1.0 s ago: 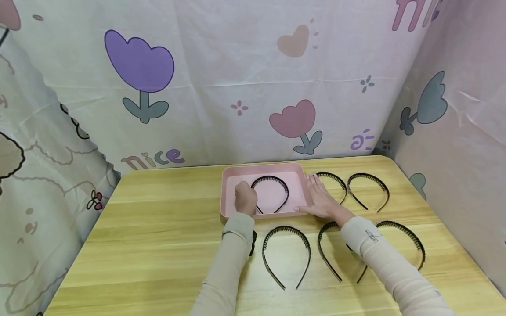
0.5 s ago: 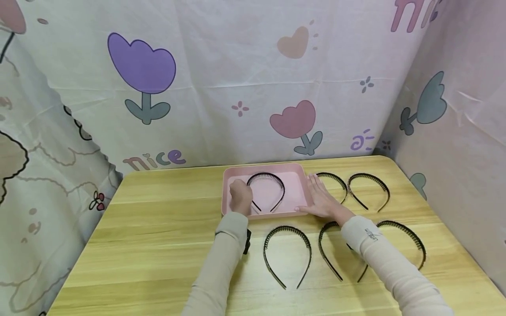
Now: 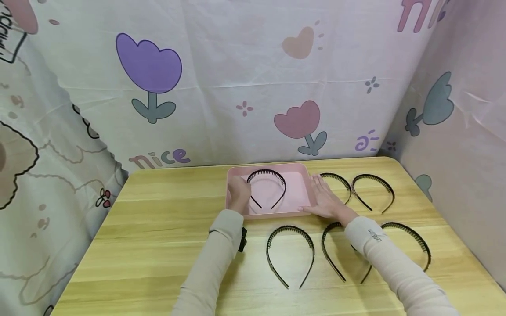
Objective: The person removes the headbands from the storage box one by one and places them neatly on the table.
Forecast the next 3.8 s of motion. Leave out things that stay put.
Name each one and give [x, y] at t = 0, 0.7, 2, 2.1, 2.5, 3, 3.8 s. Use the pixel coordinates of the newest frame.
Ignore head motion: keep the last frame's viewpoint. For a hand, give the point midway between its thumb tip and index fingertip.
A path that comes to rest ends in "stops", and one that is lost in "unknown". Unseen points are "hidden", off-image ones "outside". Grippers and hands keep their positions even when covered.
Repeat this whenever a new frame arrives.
black toothed headband: [266, 187] [258, 187] [242, 207] [240, 210] [230, 221] [221, 240] [220, 254]
left hand: [240, 188] [231, 189] [214, 206] [212, 209] [202, 221] [192, 239] [191, 253]

